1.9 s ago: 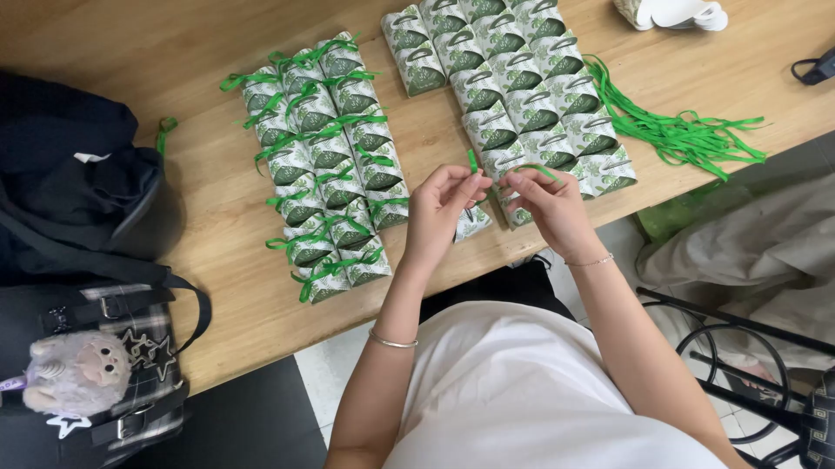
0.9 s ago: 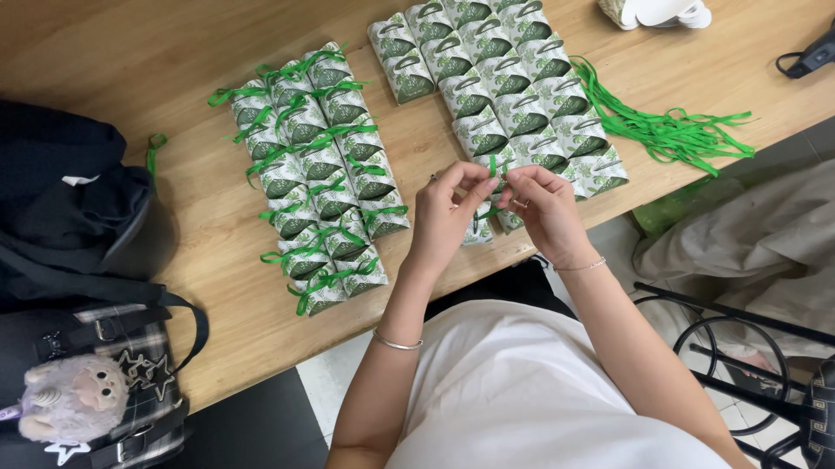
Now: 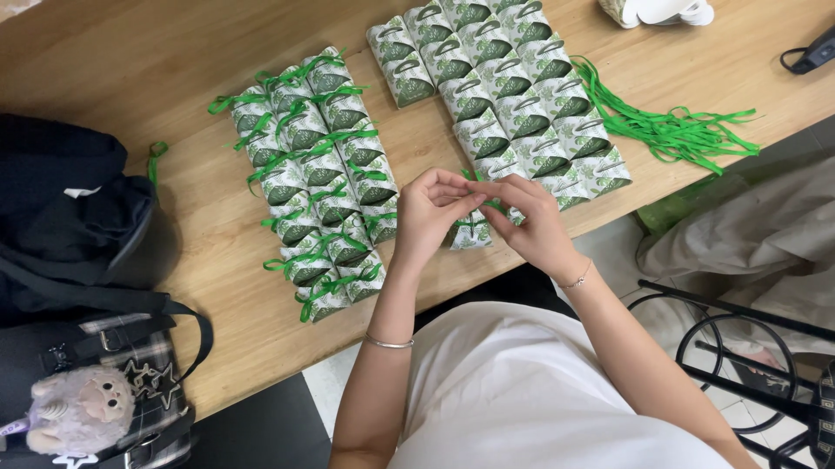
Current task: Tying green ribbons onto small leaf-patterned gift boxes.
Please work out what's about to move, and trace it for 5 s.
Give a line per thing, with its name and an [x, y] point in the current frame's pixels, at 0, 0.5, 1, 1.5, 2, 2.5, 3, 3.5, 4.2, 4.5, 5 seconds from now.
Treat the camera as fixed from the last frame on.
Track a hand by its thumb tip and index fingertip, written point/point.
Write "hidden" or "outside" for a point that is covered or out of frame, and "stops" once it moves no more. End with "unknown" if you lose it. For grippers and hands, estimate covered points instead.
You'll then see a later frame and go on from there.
leaf-patterned gift box: [470, 231] [470, 231] [470, 231] [469, 219] [451, 233] [454, 241] [456, 245] [457, 243] [452, 249] stops
green ribbon: [480, 199] [482, 198] [476, 206] [475, 219] [455, 228] [456, 237] [459, 239] [457, 240] [455, 228] stops
left hand: [478, 196]/[465, 185] [477, 196]/[473, 189] [471, 200]/[463, 190] [371, 228]/[368, 226] [382, 242]/[351, 218] [448, 239]/[444, 229] [443, 239]/[447, 242] [455, 233]/[462, 228] [454, 232]/[449, 226] [455, 232]/[450, 227] [450, 227]/[439, 225]
right hand: [483, 214]/[472, 185] [491, 191]/[486, 182] [484, 210]/[488, 215] [587, 207]/[597, 215] [565, 199]/[573, 179] [464, 242]/[469, 235] [481, 232]/[496, 241] [478, 224]/[472, 227] [462, 224]/[457, 220] [459, 230]/[458, 222] [452, 235]/[447, 219]

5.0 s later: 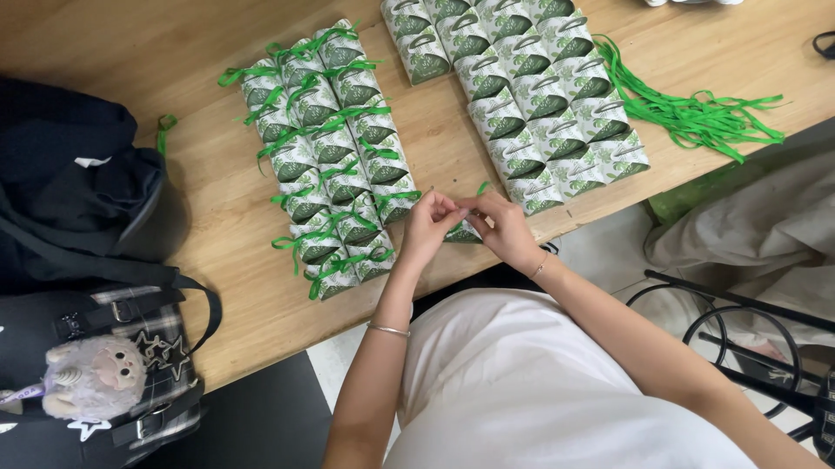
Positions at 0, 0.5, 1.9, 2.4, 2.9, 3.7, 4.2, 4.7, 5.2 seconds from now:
leaf-patterned gift box: [463, 227] [467, 225] [459, 215] [474, 222] [431, 230] [403, 257] stops
green ribbon: [471, 208] [472, 211] [459, 206] [477, 218] [435, 221] [399, 254] stops
leaf-patterned gift box: [425, 59] [425, 59] [425, 59] [425, 59] [425, 59] [441, 43] [464, 148] [481, 220] [446, 227]
left hand: [464, 210]/[452, 208] [464, 213]/[461, 209] [435, 206]/[431, 205] [474, 221]/[466, 209] [418, 226]/[425, 221] [445, 51]/[432, 12] [453, 142]/[449, 138] [532, 200]/[502, 179] [693, 187]/[670, 180]
right hand: [466, 218]/[462, 201] [472, 214]/[474, 207] [485, 205]/[493, 205] [517, 217]/[520, 213] [517, 230]/[515, 223] [560, 250]/[560, 241] [639, 206]/[636, 199] [632, 110]/[642, 107] [708, 59]/[706, 65]

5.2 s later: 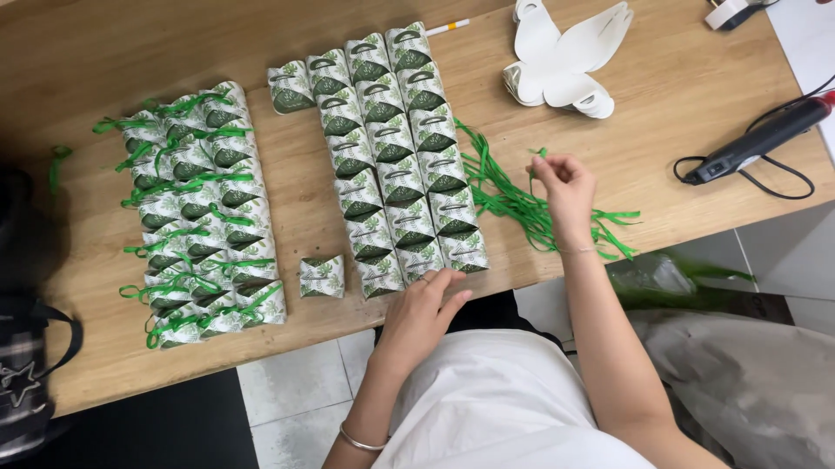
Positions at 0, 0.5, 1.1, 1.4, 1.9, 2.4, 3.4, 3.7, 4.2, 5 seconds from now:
leaf-patterned gift box: [321, 276] [321, 276] [321, 276] [321, 276] [326, 270] [349, 265] [298, 276] [276, 277] [257, 237] [222, 249]
green ribbon: [536, 176] [442, 229] [348, 283] [327, 301] [365, 270] [372, 272] [277, 278] [272, 268] [268, 242] [249, 210]
left hand: [465, 296]/[457, 283] [459, 215]/[475, 218] [334, 281]/[337, 271] [280, 312]/[279, 303] [263, 286]/[258, 270] [302, 285]/[309, 275] [224, 265]/[232, 269] [219, 250]/[230, 254] [243, 220]/[243, 196] [232, 216]/[230, 201]
right hand: [534, 161]/[536, 165] [456, 259]/[455, 262] [376, 306]/[372, 280] [264, 308]/[265, 301] [324, 285]/[330, 290] [323, 281]/[327, 280] [306, 274]/[305, 268] [304, 261]/[297, 261] [282, 240]/[267, 228] [276, 202]/[272, 208]

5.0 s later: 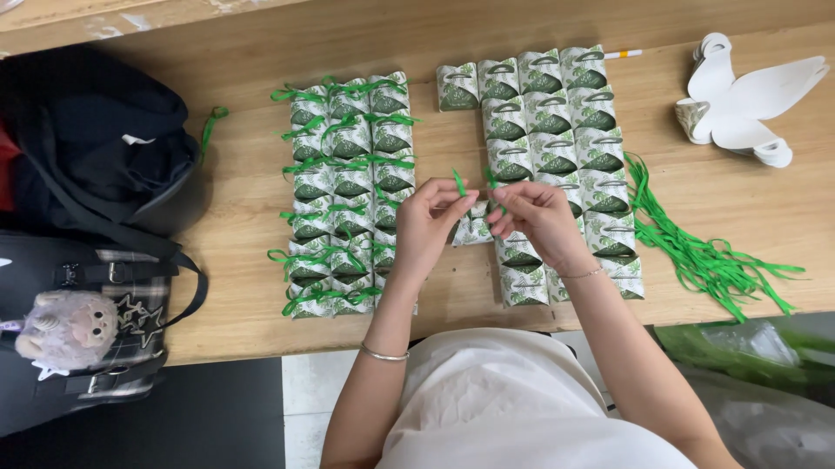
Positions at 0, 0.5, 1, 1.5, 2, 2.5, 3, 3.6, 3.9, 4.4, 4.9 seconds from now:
leaf-patterned gift box: [472, 224] [472, 224] [472, 224] [472, 224] [475, 222] [480, 219] [475, 217] [470, 223] [461, 235] [463, 244] [461, 243]
green ribbon: [479, 194] [481, 191] [467, 202] [470, 208] [476, 214] [478, 215] [472, 212] [470, 218] [461, 231] [462, 234] [456, 230]
left hand: [471, 197]/[464, 182] [485, 204]/[487, 197] [471, 218]/[459, 197] [465, 204]/[471, 190] [474, 220]/[463, 195] [377, 220]/[369, 208] [369, 232]/[365, 220] [459, 227]/[466, 209] [451, 231]/[452, 228] [444, 234]/[450, 239] [447, 232]/[450, 224]
right hand: [505, 191]/[494, 196] [488, 204]/[482, 202] [482, 227]/[465, 208] [480, 210]/[479, 204] [490, 215]/[493, 219] [570, 206]/[580, 212] [588, 184]/[596, 192] [471, 231]/[477, 208] [474, 233]/[476, 233] [482, 230]/[481, 240] [471, 221]/[464, 220]

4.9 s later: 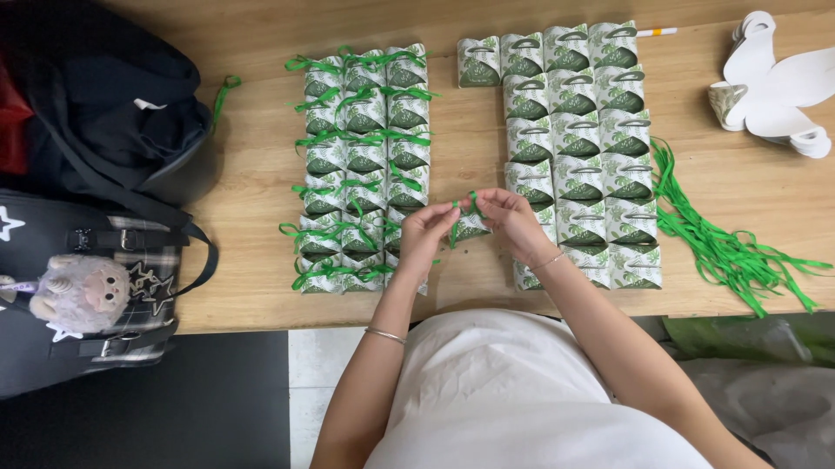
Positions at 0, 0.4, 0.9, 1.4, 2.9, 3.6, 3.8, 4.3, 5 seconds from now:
leaf-patterned gift box: [470, 223] [467, 222] [468, 223] [464, 221] [464, 215] [463, 210] [465, 208] [458, 204] [463, 61]
green ribbon: [465, 210] [463, 201] [467, 204] [458, 226] [463, 209] [460, 207] [468, 204] [464, 205] [476, 48]
leaf-patterned gift box: [479, 61] [479, 61] [479, 61] [479, 61] [479, 61] [479, 61] [479, 61] [454, 51] [623, 148]
left hand: [455, 212]/[458, 204] [466, 212]/[460, 208] [465, 206]/[461, 202] [464, 210]/[455, 206] [447, 211]/[441, 206] [467, 218]/[446, 195] [473, 226]/[464, 199] [465, 226]/[457, 206] [454, 61]/[469, 33]
right hand: [480, 200]/[473, 200] [473, 204]/[472, 194] [471, 205]/[468, 198] [471, 219]/[462, 204] [480, 212]/[485, 210] [507, 204]/[511, 199] [508, 188]/[506, 178] [465, 56]/[464, 30] [658, 158]/[664, 152]

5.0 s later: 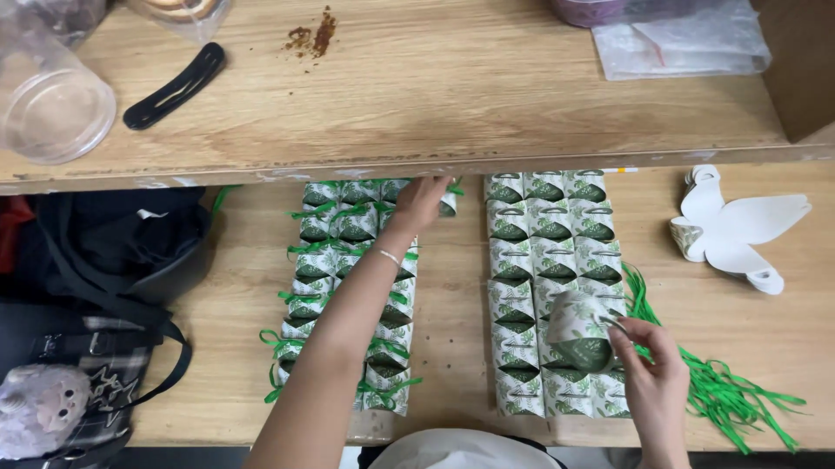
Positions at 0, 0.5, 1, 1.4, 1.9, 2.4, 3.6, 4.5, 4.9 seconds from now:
leaf-patterned gift box: [441, 197] [429, 211] stops
green ribbon: [453, 189] [428, 200] stops
leaf-patterned gift box: [582, 331] [474, 349] [451, 367] [451, 367] [451, 367] [451, 367] [438, 351] [436, 358] [433, 360]
green ribbon: hidden hidden hidden hidden hidden [653, 316] [522, 381] [514, 385] [450, 362]
left hand: [432, 195]/[448, 174] [448, 319]/[430, 296] [435, 396]/[434, 382] [438, 413]/[439, 411] [421, 422]/[425, 419] [436, 393]/[438, 381] [434, 350]/[429, 346] [429, 352]/[429, 349] [391, 307]/[395, 305]
right hand: [616, 334]/[621, 327] [481, 346]/[483, 339] [581, 331]/[600, 317] [646, 318]/[656, 318] [633, 305]/[638, 305] [646, 292]/[660, 284] [450, 356]/[448, 353] [439, 354]/[448, 358] [450, 371]/[460, 366]

